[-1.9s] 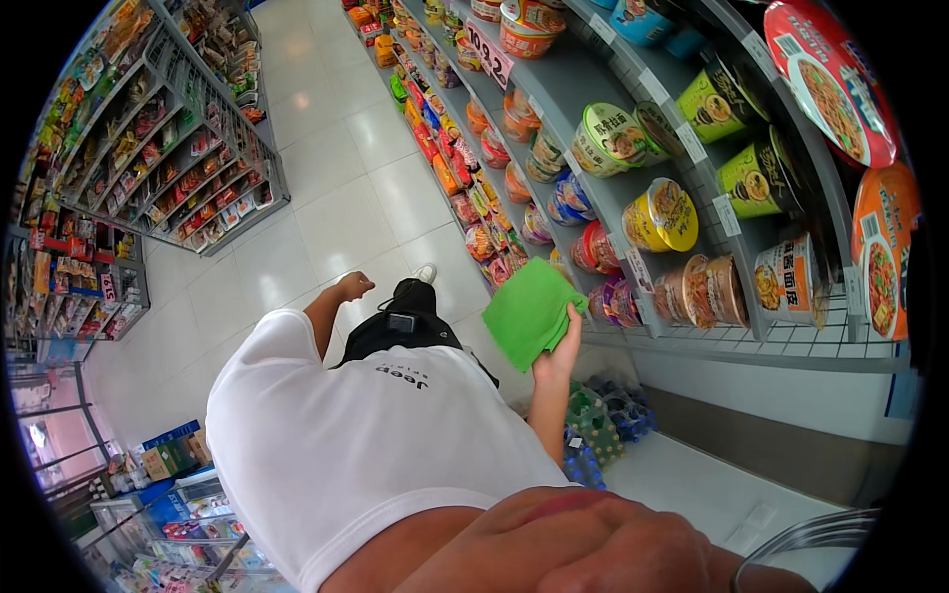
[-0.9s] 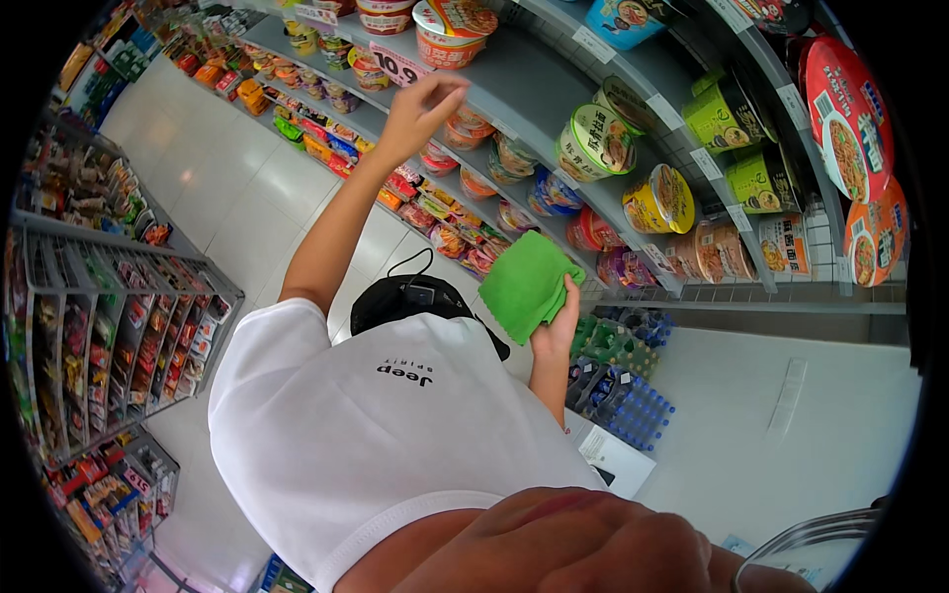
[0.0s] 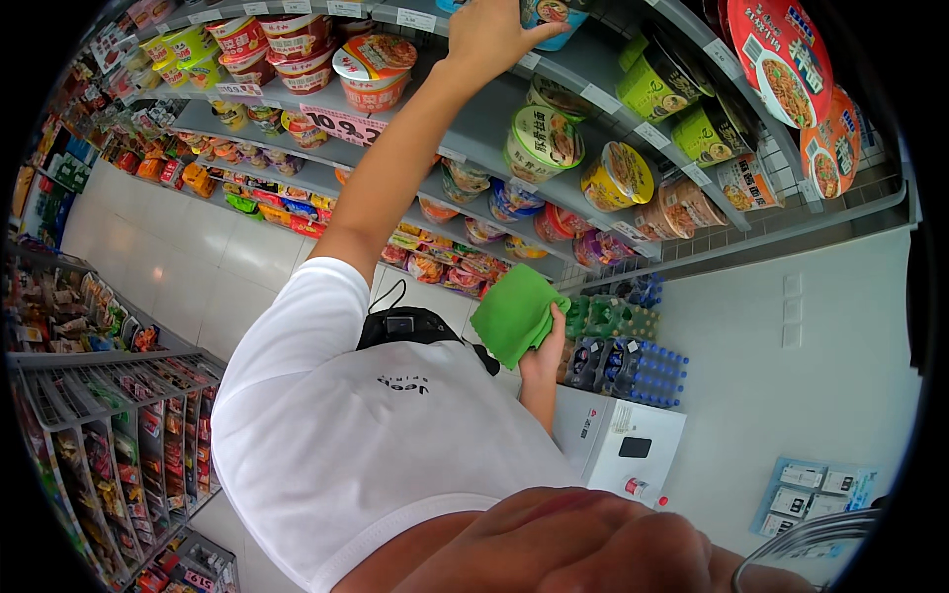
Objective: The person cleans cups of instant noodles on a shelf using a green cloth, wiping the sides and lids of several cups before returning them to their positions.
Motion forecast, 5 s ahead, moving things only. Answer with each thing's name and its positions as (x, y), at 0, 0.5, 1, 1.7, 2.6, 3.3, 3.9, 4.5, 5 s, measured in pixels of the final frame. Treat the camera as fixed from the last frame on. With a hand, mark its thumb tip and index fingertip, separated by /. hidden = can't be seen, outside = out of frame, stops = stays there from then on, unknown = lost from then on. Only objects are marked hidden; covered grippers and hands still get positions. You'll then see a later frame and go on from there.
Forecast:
green cloth: (517, 314) (518, 312) (582, 257) (526, 276) (505, 267) (522, 276) (529, 267) (555, 273) (536, 282)
blue and black noodle cup: (553, 19) (521, 57) (491, 198) (505, 235) (490, 217) (506, 224) (494, 240) (506, 248) (497, 239)
left hand: (550, 24)/(505, 1) (512, 91)/(479, 31) (473, 205)/(482, 177) (482, 204)/(497, 186) (486, 209)/(484, 187) (510, 228)/(488, 181) (510, 250)/(494, 194) (497, 248)/(506, 215) (482, 229)/(491, 198)
right hand: (556, 306)/(540, 295) (559, 303)/(542, 291) (606, 278)/(593, 254) (499, 306)/(532, 259) (478, 301)/(511, 254) (499, 298)/(542, 247) (501, 297)/(540, 237) (532, 297)/(545, 248) (511, 313)/(542, 246)

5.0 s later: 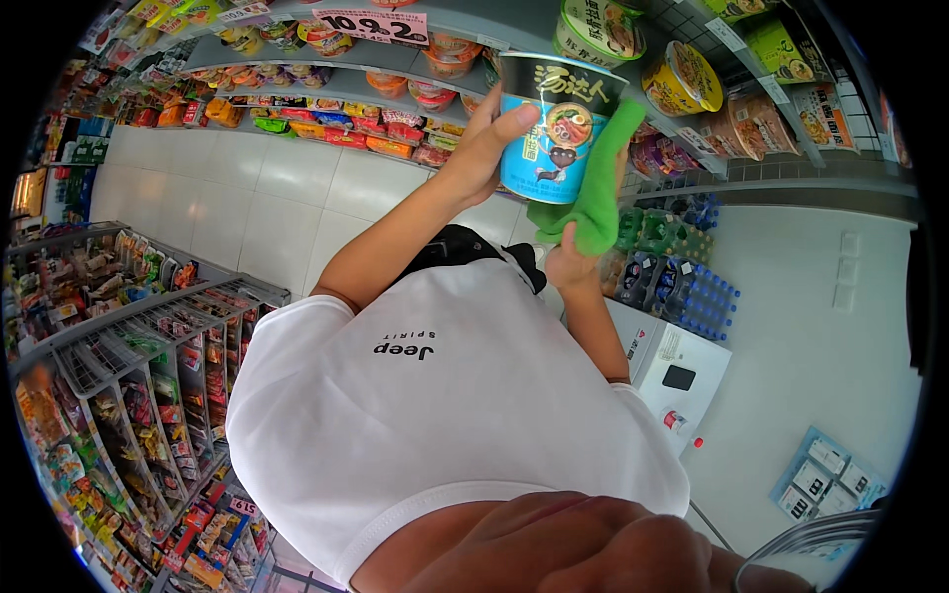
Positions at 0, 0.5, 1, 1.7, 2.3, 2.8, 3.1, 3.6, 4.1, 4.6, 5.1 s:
green cloth: (601, 181) (580, 175) (621, 165) (608, 168) (568, 176) (620, 162) (615, 173) (623, 165) (608, 163) (588, 180) (573, 179)
left hand: (535, 113)/(545, 83) (527, 111)/(546, 97) (511, 116)/(552, 106) (524, 137)/(529, 82) (534, 133)/(544, 88) (546, 156)/(538, 85) (524, 142)/(549, 103) (535, 130)/(545, 74) (532, 129)/(531, 80) (551, 157)/(543, 80) (509, 109)/(529, 81)
right hand: (570, 215)/(608, 140) (539, 213)/(591, 146) (586, 200)/(626, 123) (577, 198)/(617, 131) (539, 208)/(584, 151) (589, 195)/(627, 128) (569, 206)/(613, 137) (589, 203)/(633, 138) (588, 182)/(592, 134) (559, 202)/(600, 134) (544, 201)/(591, 133)

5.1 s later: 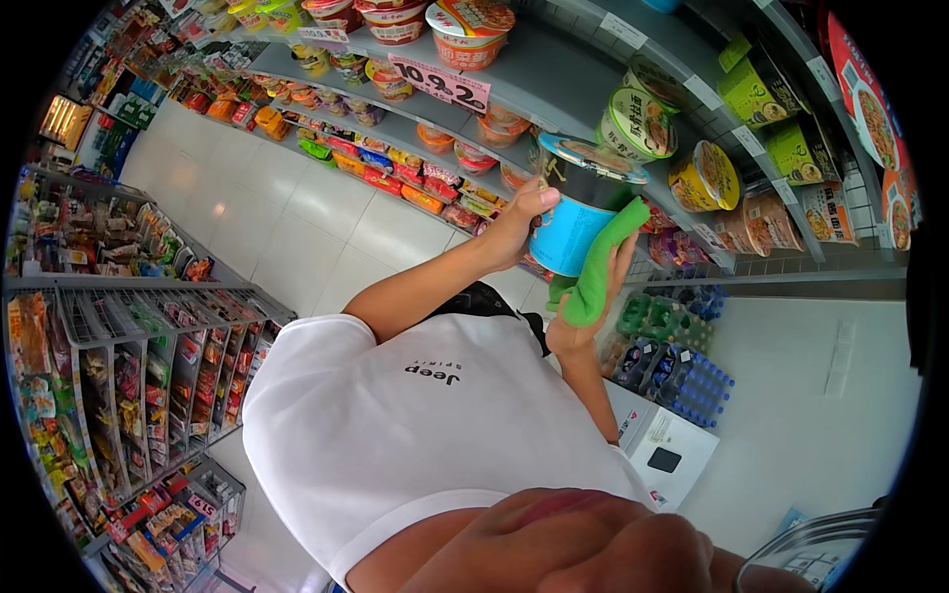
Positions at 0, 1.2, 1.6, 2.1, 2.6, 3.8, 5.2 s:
green cloth: (599, 264) (588, 291) (571, 297) (657, 265) (594, 239) (592, 234) (622, 300)
blue and black noodle cup: (580, 205) (603, 213) (612, 233) (579, 209) (555, 227) (553, 223) (589, 41)
left hand: (556, 194)/(573, 168) (588, 277)/(583, 160) (586, 287)/(593, 176) (557, 247)/(562, 158) (560, 255)/(581, 188) (548, 255)/(571, 184) outside/(609, 26)
right hand: (572, 279)/(620, 225) (653, 265)/(629, 231) (639, 270)/(614, 241) (676, 296)/(665, 262) (561, 275)/(595, 214) (576, 266)/(601, 209) (647, 304)/(637, 293)

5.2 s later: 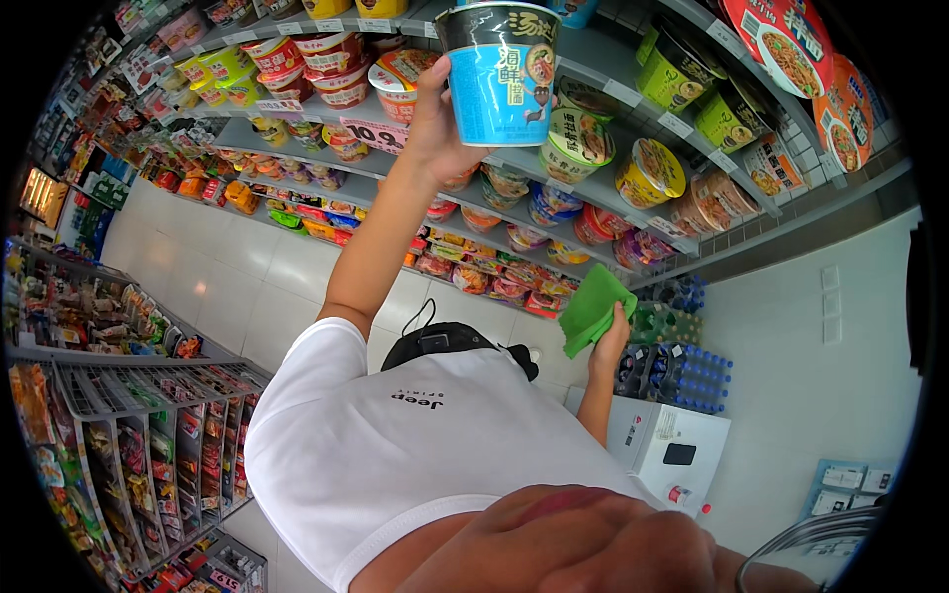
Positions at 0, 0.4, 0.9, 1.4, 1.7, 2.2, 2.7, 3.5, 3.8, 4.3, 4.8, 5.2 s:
green cloth: (595, 308) (590, 306) (583, 310) (574, 310) (576, 313) (574, 316) (571, 314) (568, 314) (571, 314) (575, 312) (551, 304) (595, 264)
blue and black noodle cup: (503, 76) (513, 87) (514, 103) (520, 54) (555, 25) (574, 15) (570, 13) stops
blue and black noodle cup: (480, 10) (480, 10) (480, 10) (480, 10) (480, 10) (480, 10) (480, 10) (480, 10) outside outside (467, 218) (471, 234)
left hand: (440, 51)/(521, 56) (454, 54)/(522, 57) (462, 88)/(531, 78) (512, 54)/(526, 49) (568, 21)/(546, 6) (581, 20)/outside (570, 16)/outside outside outside outside (437, 220)/(459, 197) (469, 281)/(449, 210)
right hand: (619, 305)/(607, 298) (613, 301)/(599, 295) (606, 301)/(592, 298) (594, 301)/(581, 301) (597, 302)/(584, 302) (595, 305)/(583, 305) (589, 304)/(576, 305) (585, 303)/(574, 304) (588, 301)/(576, 303) (593, 300)/(581, 302) (572, 294)/(559, 289) (621, 273)/(608, 258)

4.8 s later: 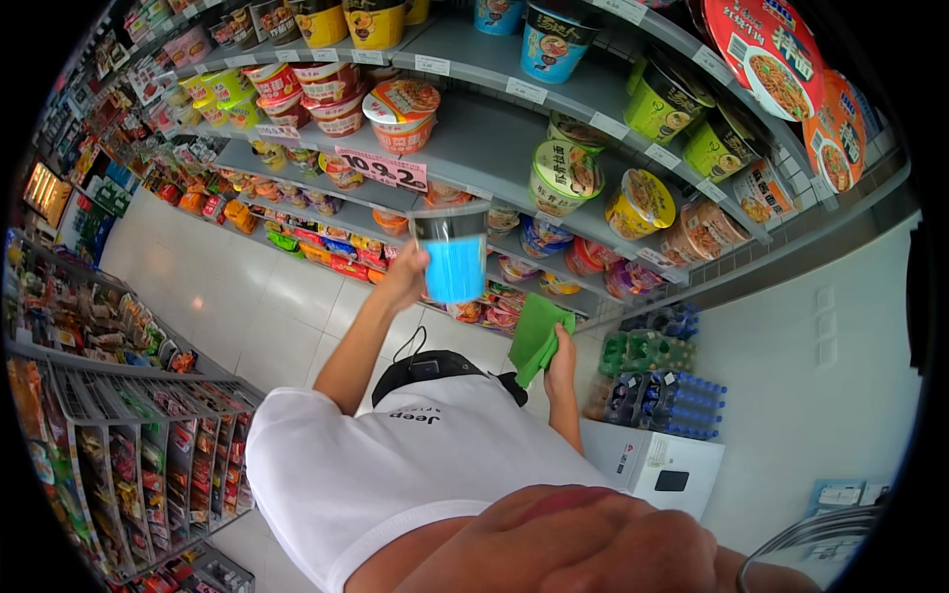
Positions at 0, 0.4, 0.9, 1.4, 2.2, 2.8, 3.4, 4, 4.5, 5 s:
green cloth: (538, 337) (581, 298) (503, 312) (517, 311) (529, 287) (549, 292) (574, 293) (568, 285) (582, 290) (600, 294)
blue and black noodle cup: (451, 255) (455, 270) (463, 292) (482, 293) (496, 300) (504, 312) (508, 321) (514, 300) (516, 304) (531, 312)
left hand: (423, 255)/(446, 231) (454, 316)/(435, 245) (483, 327)/(481, 253) (491, 323)/(492, 258) (510, 334)/(500, 265) (510, 321)/(509, 278) (477, 265)/(531, 300) (493, 324)/(509, 273) (483, 301)/(525, 293) (487, 294)/(526, 286)
right hand: (560, 326)/(547, 322) (606, 307)/(594, 291) (487, 363)/(497, 296) (505, 354)/(519, 293) (525, 318)/(537, 264) (537, 313)/(547, 276) (572, 327)/(563, 281) (552, 308)/(569, 274) (568, 316)/(579, 273) (585, 314)/(598, 293)

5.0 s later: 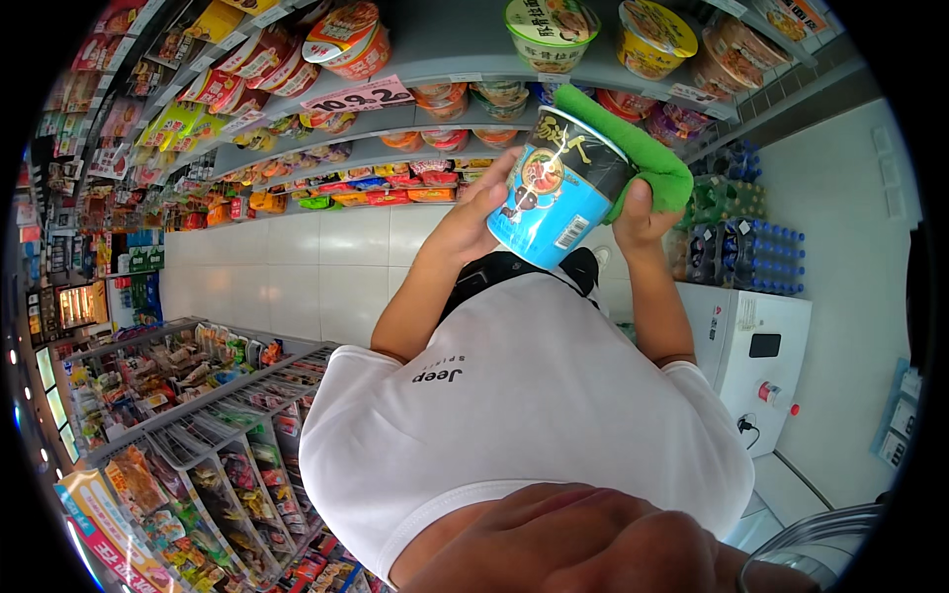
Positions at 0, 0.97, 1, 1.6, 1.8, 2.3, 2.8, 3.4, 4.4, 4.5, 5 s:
green cloth: (635, 148) (619, 157) (620, 159) (589, 152) (613, 160) (601, 153) (619, 133) (542, 182) (572, 176) (556, 181) (566, 171)
blue and black noodle cup: (558, 190) (542, 205) (542, 205) (535, 194) (546, 202) (525, 208) (552, 198) (507, 144) (517, 151) stops
left hand: (494, 186)/(547, 160) (471, 187)/(570, 185) (472, 187)/(566, 182) (528, 234)/(535, 168) (528, 218)/(534, 160) (443, 178)/(574, 189) (496, 185)/(535, 170) (511, 155)/(511, 131) (524, 172)/(498, 122) (530, 178)/(493, 125) (539, 179)/(478, 130)
right hand: (622, 178)/(632, 148) (636, 208)/(606, 143) (637, 208)/(606, 143) (572, 182)/(586, 139) (598, 196)/(601, 147) (617, 202)/(592, 147) (630, 163)/(620, 149) (527, 228)/(531, 170) (555, 211)/(573, 144) (540, 220)/(557, 154) (536, 208)/(562, 146)

